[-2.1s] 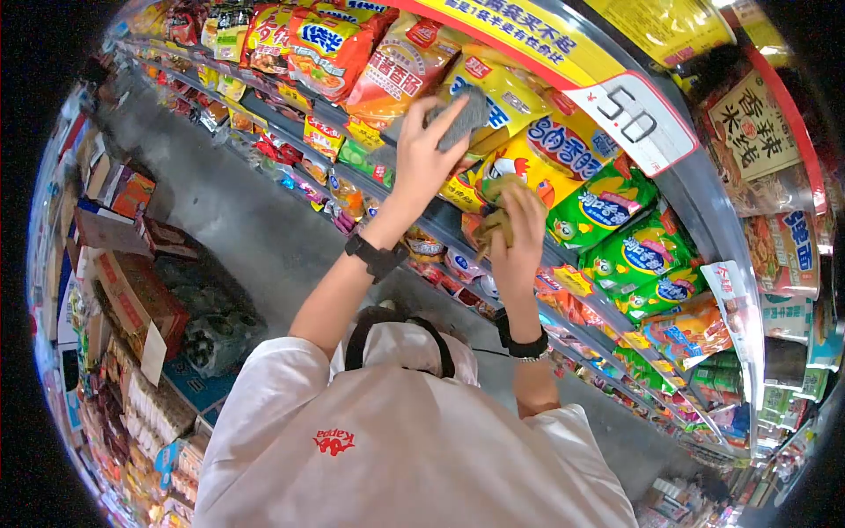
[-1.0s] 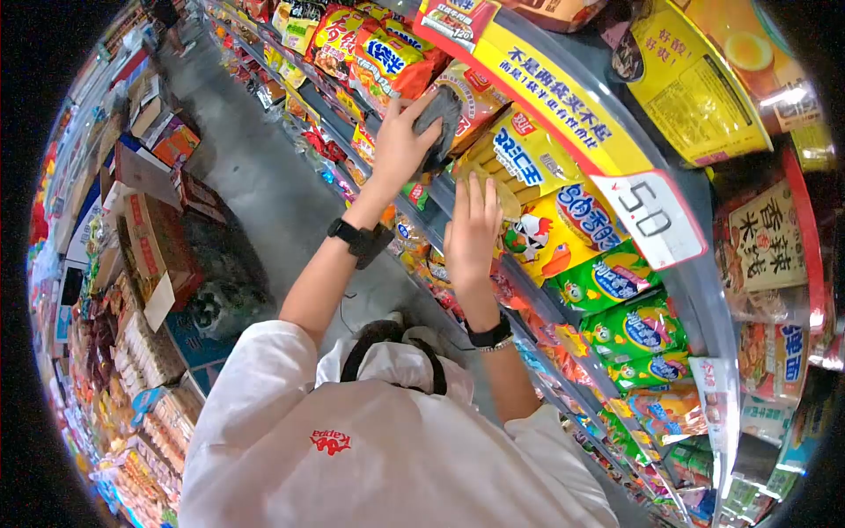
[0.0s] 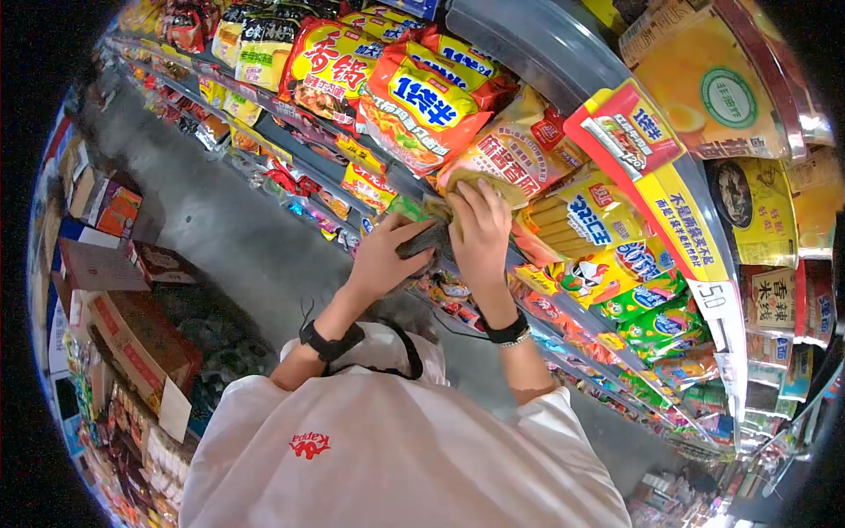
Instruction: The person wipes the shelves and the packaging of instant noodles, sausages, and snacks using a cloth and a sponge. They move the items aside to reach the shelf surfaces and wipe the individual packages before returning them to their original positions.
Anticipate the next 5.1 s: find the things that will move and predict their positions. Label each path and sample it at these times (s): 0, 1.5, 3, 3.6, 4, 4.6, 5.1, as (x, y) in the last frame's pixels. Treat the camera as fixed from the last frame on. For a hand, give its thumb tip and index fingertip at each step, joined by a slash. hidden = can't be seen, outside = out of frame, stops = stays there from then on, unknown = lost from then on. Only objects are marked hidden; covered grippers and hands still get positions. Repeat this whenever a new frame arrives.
gray cloth: (422, 240) (426, 247) (428, 243) (432, 236) (425, 236) (383, 224) (343, 236)
olive-yellow cloth: (469, 193) (440, 290) (423, 286) (524, 188) (483, 170) (508, 190) (360, 319)
left hand: (429, 252)/(431, 221) (429, 258)/(434, 193) (430, 258)/(436, 197) (436, 251)/(436, 182) (429, 250)/(434, 181) (377, 214)/(370, 167) (326, 229)/(350, 196)
right hand: (457, 216)/(459, 191) (447, 279)/(488, 239) (437, 271)/(490, 234) (547, 187)/(565, 169) (468, 198)/(479, 155) (513, 194)/(528, 166) (357, 317)/(357, 264)

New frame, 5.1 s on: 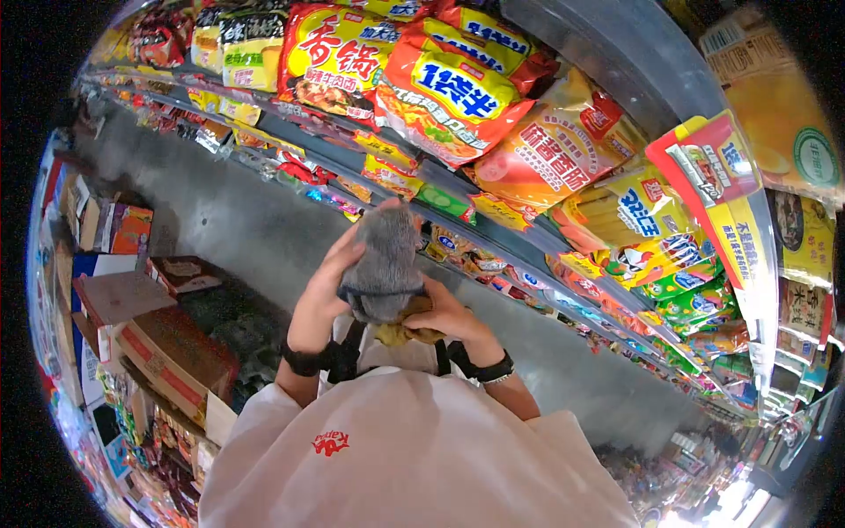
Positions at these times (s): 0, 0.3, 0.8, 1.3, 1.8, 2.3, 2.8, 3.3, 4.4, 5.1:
gray cloth: (385, 260) (427, 290) (510, 327) (574, 345) (550, 339) (556, 331) (703, 327) (708, 295) (722, 311) (733, 328)
olive-yellow cloth: (407, 326) (451, 340) (493, 369) (584, 362) (702, 291) (665, 289) (681, 347) (680, 370) (666, 379) (664, 379)
left hand: (367, 260)/(385, 210) (405, 307)/(425, 248) (523, 336)/(518, 298) (575, 354)/(575, 325) (561, 330)/(528, 301) (562, 324)/(547, 301) (698, 325)/(717, 314) (697, 307)/(713, 295) (712, 323)/(727, 314) (720, 336)/(739, 331)
right hand: (404, 325)/(396, 267) (454, 326)/(440, 285) (501, 324)/(480, 313) (597, 353)/(581, 341) (703, 291)/(716, 285) (647, 303)/(665, 286) (681, 356)/(689, 344) (684, 368)/(685, 359) (668, 378)/(669, 369) (667, 378)/(668, 369)

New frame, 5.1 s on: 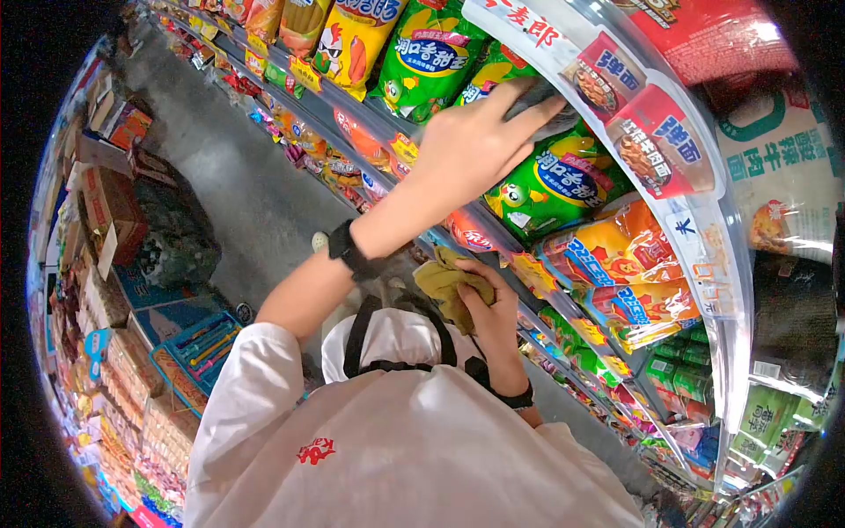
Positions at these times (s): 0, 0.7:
gray cloth: (541, 106) (401, 154)
left hand: (526, 144)/(558, 104) (394, 157)/(387, 116)

